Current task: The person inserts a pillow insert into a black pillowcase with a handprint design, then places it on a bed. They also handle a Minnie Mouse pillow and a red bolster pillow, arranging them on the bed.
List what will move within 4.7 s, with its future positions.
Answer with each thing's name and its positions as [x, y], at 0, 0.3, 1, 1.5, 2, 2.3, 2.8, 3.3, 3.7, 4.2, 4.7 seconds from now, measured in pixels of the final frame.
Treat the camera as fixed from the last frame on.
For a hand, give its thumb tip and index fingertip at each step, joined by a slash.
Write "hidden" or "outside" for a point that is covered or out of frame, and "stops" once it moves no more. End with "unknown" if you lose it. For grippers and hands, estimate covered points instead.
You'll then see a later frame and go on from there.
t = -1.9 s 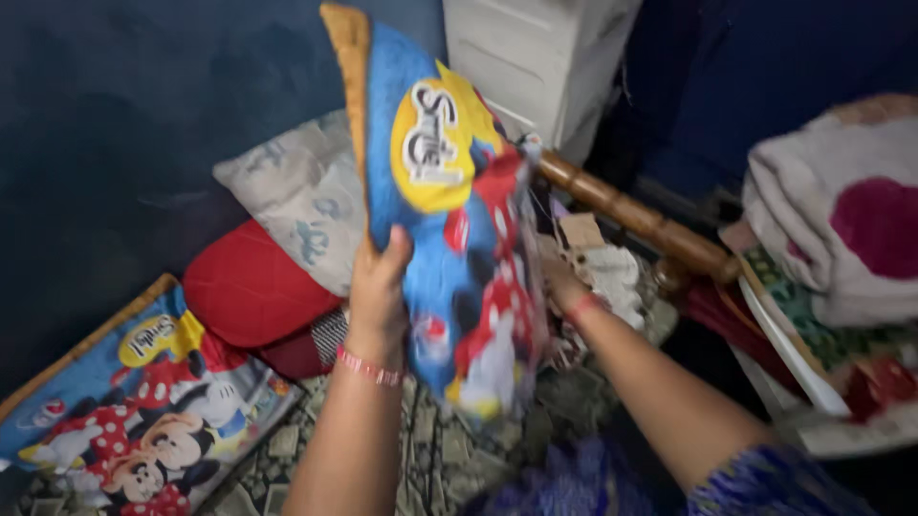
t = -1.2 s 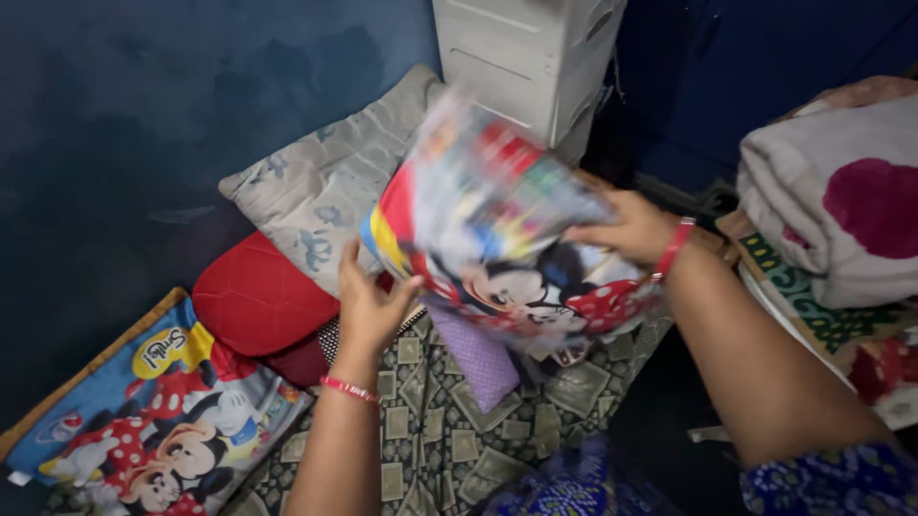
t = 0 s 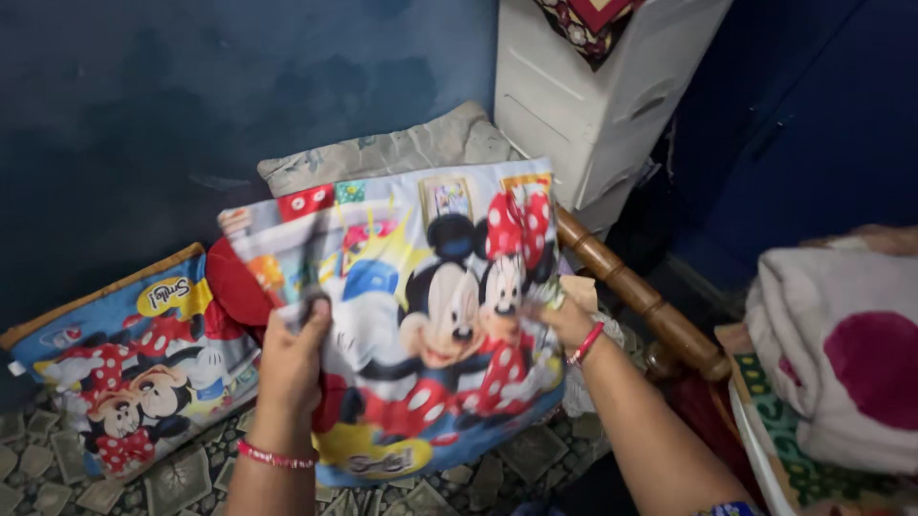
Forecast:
Mickey and Minnie Mouse pillow: [423, 318] [448, 287] [430, 298] [372, 268] [179, 340] [147, 353] [143, 342] stops
left hand: [323, 306]/[318, 297] [359, 335]/[348, 312] [327, 311]/[321, 286] [242, 288]/[254, 278] [30, 358]/[37, 365] [30, 329]/[6, 323] [135, 277]/[139, 275] [269, 280]/[270, 277] [365, 302]/[366, 297] [431, 323]/[426, 323] [448, 336]/[444, 334]
right hand: [528, 311]/[521, 292] [564, 279]/[547, 262] [511, 288]/[512, 274] [451, 225]/[450, 229] [266, 288]/[272, 271] [204, 299]/[210, 256] [310, 239]/[308, 234] [447, 266]/[451, 262] [538, 333]/[541, 331] [534, 353]/[542, 354] [521, 323]/[538, 312]

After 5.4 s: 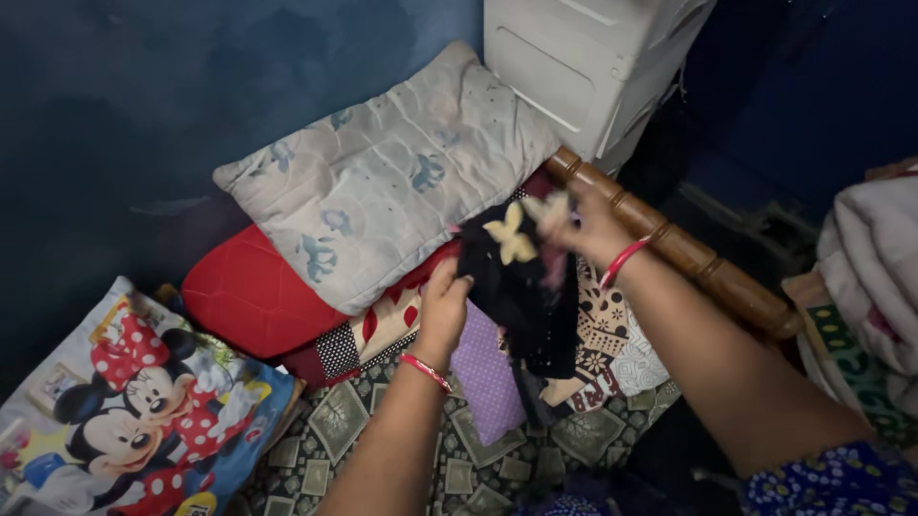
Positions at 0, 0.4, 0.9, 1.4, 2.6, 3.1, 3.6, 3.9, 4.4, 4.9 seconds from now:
black pillowcase with handprint design: [519, 280] [473, 329] [508, 413] [472, 327] [575, 325] [600, 203] [527, 316] [528, 319] [612, 186] [544, 319]
left hand: [469, 281]/[473, 271] [416, 254]/[421, 243] [449, 332]/[448, 301] [279, 293]/[287, 268] [439, 302]/[447, 278] [409, 312]/[408, 293] [413, 395]/[423, 385] [413, 404]/[426, 389] [394, 251]/[387, 229] [412, 383]/[420, 367]
right hand: [544, 229]/[552, 191] [511, 278]/[509, 257] [489, 324]/[493, 293] [661, 244]/[645, 223] [737, 332]/[698, 310] [787, 325]/[804, 298] [639, 398]/[630, 377] [641, 382]/[630, 379] [775, 245]/[830, 201] [637, 400]/[635, 374]

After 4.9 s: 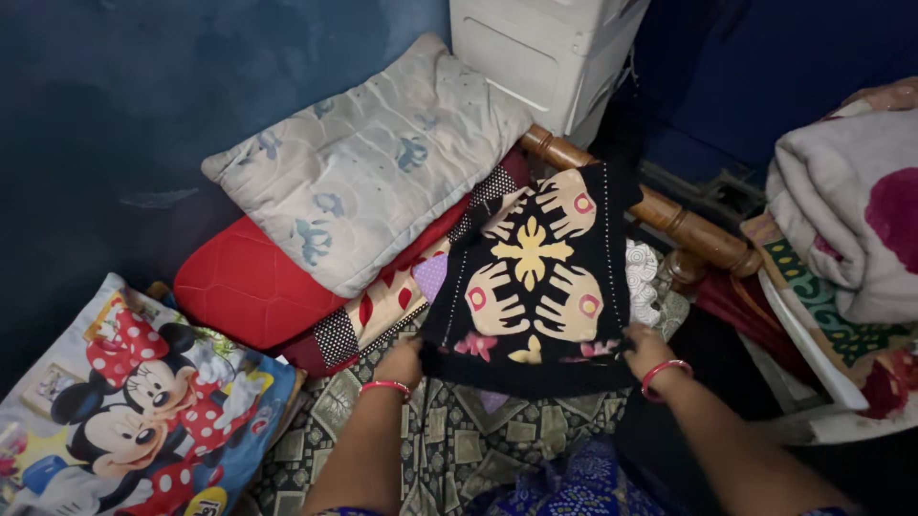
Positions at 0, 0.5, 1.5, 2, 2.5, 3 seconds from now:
black pillowcase with handprint design: [534, 272] [533, 243] stops
white pillow insert with blue print: [370, 165] [370, 165] [376, 166] [414, 206] [469, 264] [542, 367]
left hand: [415, 357]/[420, 341] [409, 364]/[407, 354] [343, 248]/[340, 250] [441, 314]/[454, 313] [360, 377]/[375, 380] [376, 378]/[395, 365]
right hand: [627, 347]/[622, 324] [613, 363]/[619, 346] [439, 242]/[437, 257] [458, 182]/[459, 192] [478, 257]/[465, 236] [620, 433]/[600, 407]

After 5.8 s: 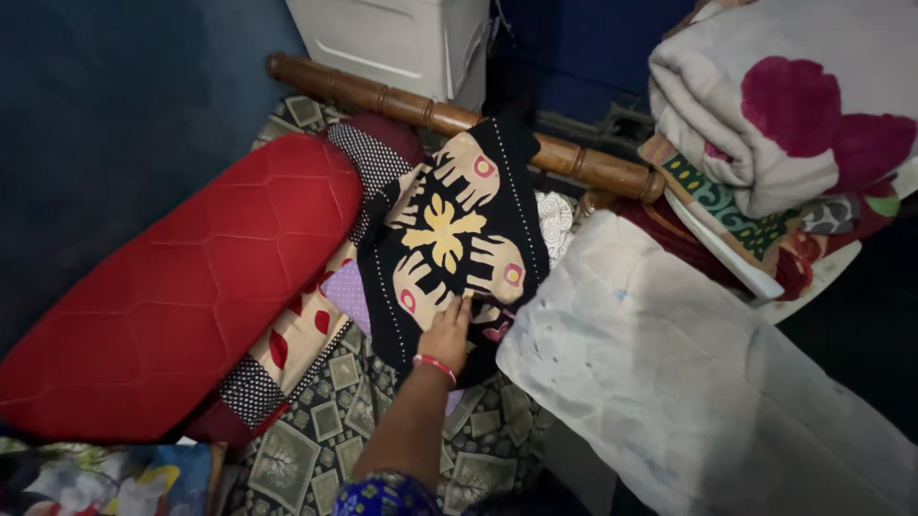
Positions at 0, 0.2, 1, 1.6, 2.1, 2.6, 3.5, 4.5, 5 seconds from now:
black pillowcase with handprint design: [448, 241] [450, 239] [421, 244] [406, 276] [387, 297] [398, 282] [422, 199] [436, 209] [422, 222]
white pillow insert with blue print: hidden [675, 348] [607, 345] [615, 309] [583, 314] [624, 309] [590, 323] [520, 385] [522, 385]
left hand: [460, 344]/[466, 298] [459, 313]/[469, 267] [404, 298]/[401, 273] [376, 329]/[377, 318] [377, 313]/[382, 292] [357, 305]/[358, 287] [371, 285]/[360, 250] [403, 258]/[409, 224] [393, 290]/[391, 252]

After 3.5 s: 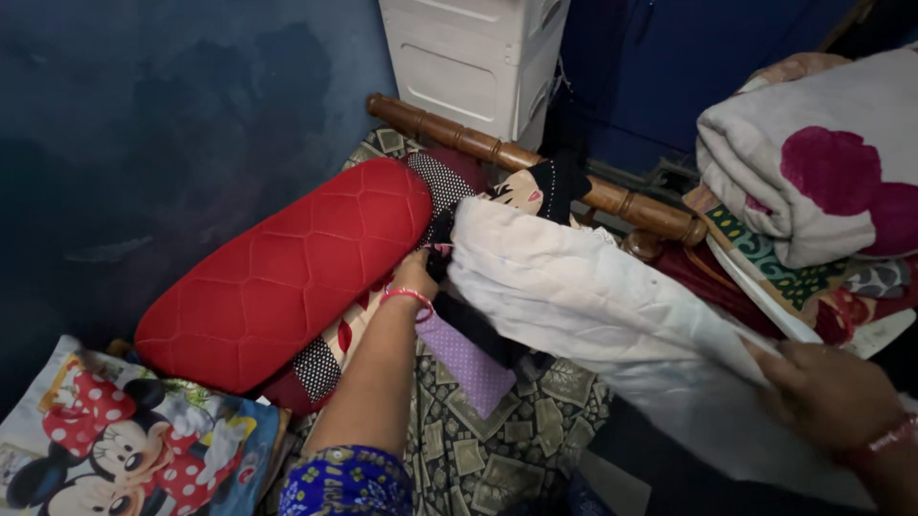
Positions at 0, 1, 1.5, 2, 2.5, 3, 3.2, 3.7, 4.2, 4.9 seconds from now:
black pillowcase with handprint design: [495, 208] [509, 215] [501, 225] [495, 228] [492, 224] [485, 234] [487, 232] [445, 217] [434, 251] [441, 258]
white pillow insert with blue print: [631, 330] [564, 376] [563, 381] [578, 404] [546, 386] [535, 380] [541, 378] [513, 348] [526, 333] [536, 338]
left hand: [437, 279]/[431, 249] [473, 256]/[480, 228] [460, 282]/[462, 250] [502, 293]/[512, 272] [457, 303]/[454, 275] [436, 300]/[416, 296] [455, 298]/[444, 283] [394, 292]/[383, 268] [382, 341]/[355, 348] [445, 300]/[458, 278]
right hand: [771, 397]/[751, 341] [630, 466]/[590, 444] [488, 369]/[511, 308] [491, 304]/[492, 286] [471, 281]/[478, 252] [481, 318]/[471, 308] [529, 287]/[526, 287] [533, 245]/[521, 263] [512, 265]/[514, 247] [492, 306]/[498, 295]

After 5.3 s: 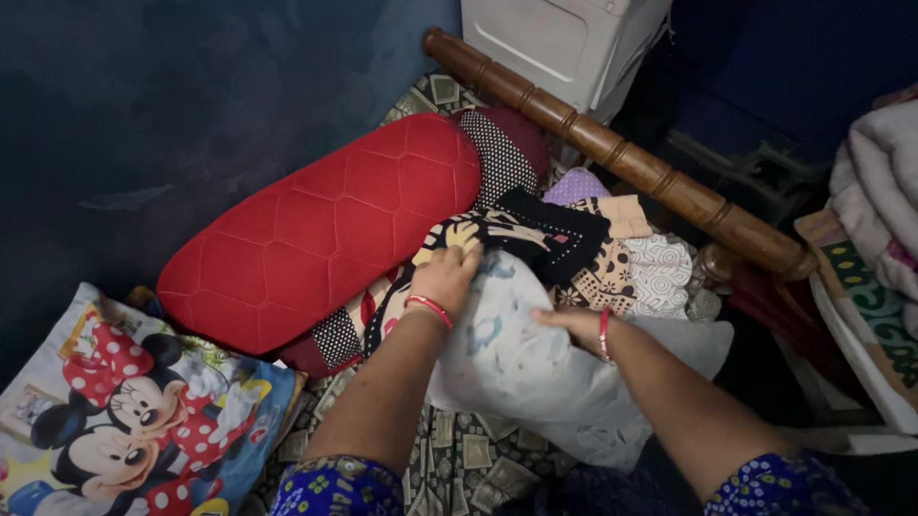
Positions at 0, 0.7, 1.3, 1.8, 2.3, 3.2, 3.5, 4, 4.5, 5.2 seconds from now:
black pillowcase with handprint design: [488, 244] [462, 240] [457, 243] [447, 244] [456, 243] [453, 236] [426, 260] [446, 272] [450, 261] [455, 251]
white pillow insert with blue print: [559, 365] [544, 358] [553, 346] [549, 338] [556, 334] [562, 342] [566, 346] [584, 356] [578, 356] [586, 307]
left hand: [459, 273]/[473, 246] [420, 272]/[420, 260] [403, 274]/[406, 264] [401, 258]/[395, 249] [422, 271]/[425, 272] [440, 272]/[452, 248] [459, 258]/[472, 228] [520, 288]/[540, 260] [466, 313]/[466, 307] [442, 335]/[431, 324]
right hand: [533, 313]/[533, 317] [543, 316]/[539, 301] [583, 303]/[577, 286] [582, 290]/[578, 275] [585, 278]/[594, 260] [545, 275]/[554, 250] [533, 289]/[538, 253] [542, 259]/[542, 254] [536, 248]/[542, 235] [485, 368]/[488, 316]

